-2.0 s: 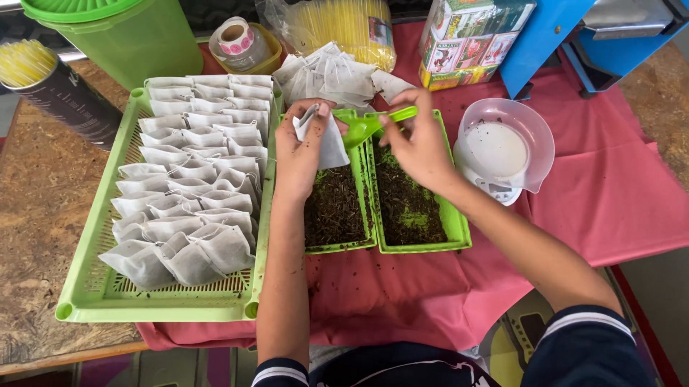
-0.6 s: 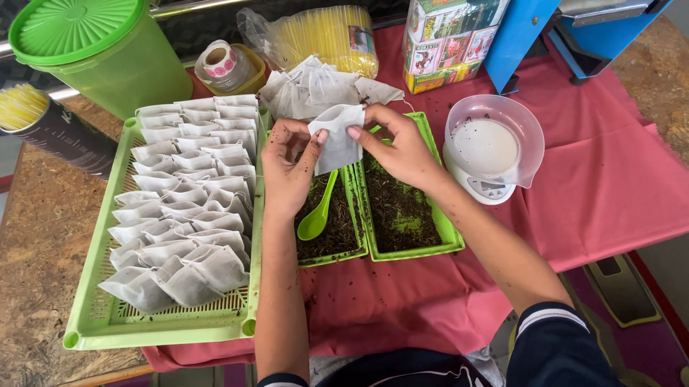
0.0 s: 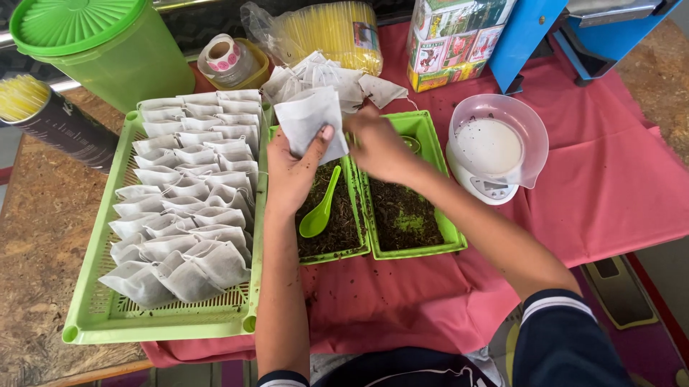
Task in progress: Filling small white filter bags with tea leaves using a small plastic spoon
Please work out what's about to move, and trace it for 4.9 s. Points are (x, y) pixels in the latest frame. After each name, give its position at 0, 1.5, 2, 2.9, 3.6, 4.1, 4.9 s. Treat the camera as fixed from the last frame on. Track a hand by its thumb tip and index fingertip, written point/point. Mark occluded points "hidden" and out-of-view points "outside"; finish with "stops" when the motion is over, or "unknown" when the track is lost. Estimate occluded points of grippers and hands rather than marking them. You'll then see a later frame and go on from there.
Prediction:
white filter bag: (312, 124) (286, 135) (292, 133) (304, 173) (277, 177) (275, 175) (317, 160)
opaque green plastic spoon: (320, 210) (337, 206) (343, 173) (332, 138) (310, 111) (328, 204) (326, 200)
left hand: (330, 130)/(327, 123) (257, 124)/(307, 112) (258, 117)/(281, 110) (288, 154)/(300, 174) (230, 162)/(301, 162) (222, 172)/(297, 160) (283, 156)/(296, 160)
right hand: (347, 141)/(340, 135) (345, 191)/(345, 196) (360, 152)/(354, 155) (342, 129)/(337, 131) (350, 121)/(337, 106) (332, 180)/(328, 174) (340, 141)/(341, 138)

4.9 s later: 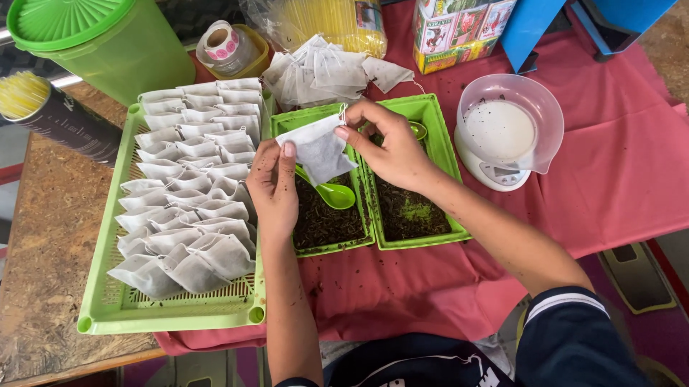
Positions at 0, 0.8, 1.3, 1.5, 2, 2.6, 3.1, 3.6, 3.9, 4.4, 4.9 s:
white filter bag: (319, 151) (363, 169) (374, 167) (374, 168) (377, 166) (381, 167) (379, 168) (378, 157) (378, 161) (381, 174) (381, 169)
left hand: (284, 148)/(297, 151) (350, 162)/(354, 156) (353, 160)/(363, 149) (356, 161)/(366, 151) (373, 171)/(373, 159) (374, 172)/(369, 160) (373, 173)/(364, 163) (356, 165)/(350, 147) (354, 168)/(356, 162) (357, 169)/(361, 166) (362, 168)/(367, 165)
right hand: (341, 130)/(342, 127) (375, 152)/(370, 150) (381, 151)/(379, 151) (381, 152)/(379, 151) (384, 150)/(381, 150) (384, 150)/(382, 150) (384, 150)/(381, 149) (393, 140)/(390, 140) (392, 148)/(385, 143) (384, 160)/(382, 149) (384, 165)/(379, 145)

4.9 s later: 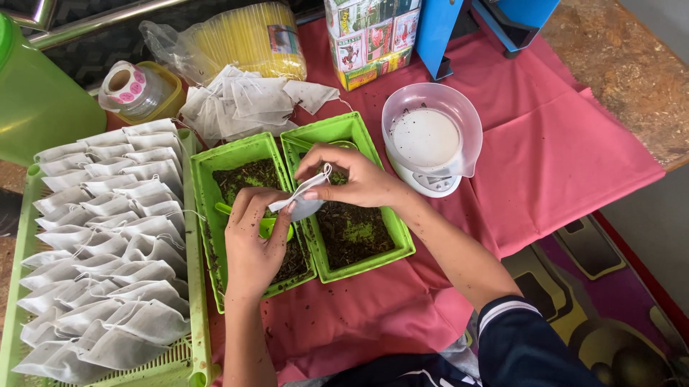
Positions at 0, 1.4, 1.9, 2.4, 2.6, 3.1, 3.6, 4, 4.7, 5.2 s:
right hand: (306, 194)/(297, 175) (302, 193)/(299, 189) (303, 196)/(299, 191) (303, 202)/(301, 196) (303, 202)/(301, 196) (303, 198)/(298, 190) (304, 192)/(310, 190) stops

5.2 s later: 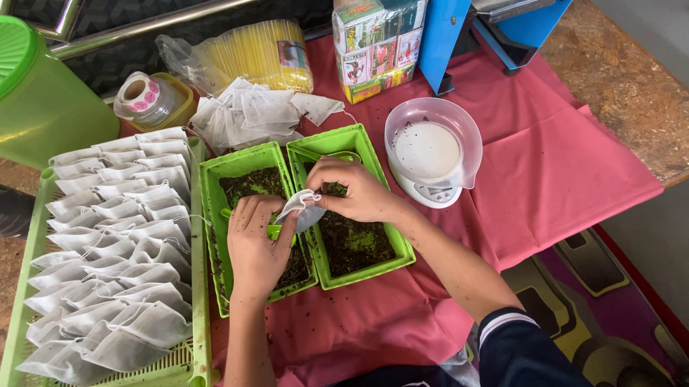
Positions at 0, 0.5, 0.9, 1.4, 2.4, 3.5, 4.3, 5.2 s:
white filter bag: (303, 211) (304, 206) (297, 203) (301, 201) (291, 191) (292, 176) (289, 183) (292, 183)
left hand: (292, 208)/(285, 212) (279, 204)/(287, 203) (276, 200)/(279, 205) (304, 210)/(287, 197) (304, 215)/(280, 201) (295, 211)/(278, 171) (295, 211)/(270, 166) (293, 209)/(281, 187)
right hand: (306, 198)/(309, 198) (309, 184)/(297, 187) (309, 189)/(299, 180) (308, 186)/(303, 184) (308, 205)/(294, 181) (309, 202)/(298, 187) (305, 206)/(291, 166) (312, 194)/(304, 171)

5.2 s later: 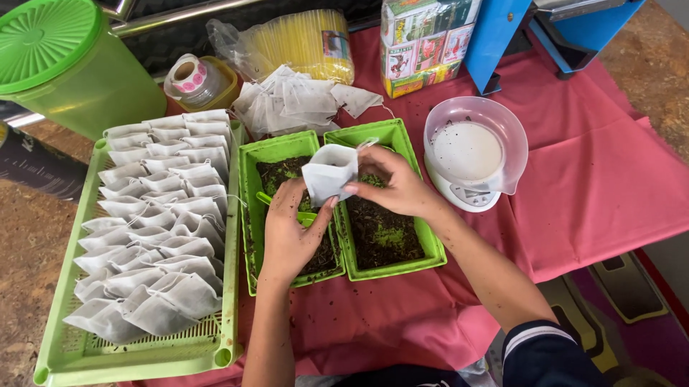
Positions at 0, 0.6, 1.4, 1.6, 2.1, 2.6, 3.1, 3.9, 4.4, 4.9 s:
white filter bag: (331, 175) (299, 230) (197, 281) (232, 270) (402, 201) (457, 110) (483, 92) (456, 98) stops
left hand: (330, 201)/(320, 177) (297, 259)/(284, 238) (208, 306)/(197, 293) (246, 296)/(235, 281) (410, 225)/(395, 196) (452, 132)/(443, 110) (473, 115)/(462, 101) (461, 117)/(436, 86) (442, 95)/(425, 93) (439, 103)/(424, 99)
right hand: (349, 187)/(344, 164) (322, 207)/(325, 207) (211, 254)/(213, 252) (248, 262)/(244, 243) (491, 228)/(494, 197) (483, 225)/(487, 204) (499, 214)/(498, 201) stops

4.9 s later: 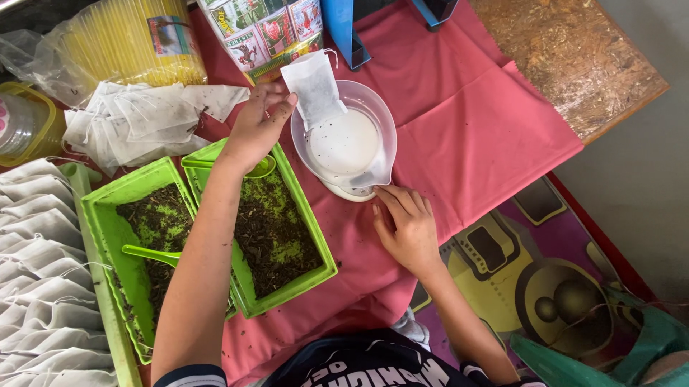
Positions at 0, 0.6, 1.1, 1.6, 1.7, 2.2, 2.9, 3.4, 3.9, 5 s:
white filter bag: (314, 89) (314, 88) (273, 72) (228, 239) (218, 264) (193, 286) (126, 365) outside outside hidden
left hand: (294, 98)/(283, 90) (309, 96)/(294, 91) (267, 64)/(252, 77) (206, 238)/(204, 240) (204, 263)/(201, 264) (206, 304)/(192, 286) (145, 383)/(117, 363) outside outside (160, 142)/(152, 126)
right hand: (378, 206)/(374, 190) (378, 208)/(375, 193) (378, 211)/(375, 198) (288, 265)/(282, 246) (245, 280)/(237, 252) (218, 294)/(217, 282) (144, 356)/(149, 344) outside (96, 384)/(101, 368) (191, 131)/(190, 122)

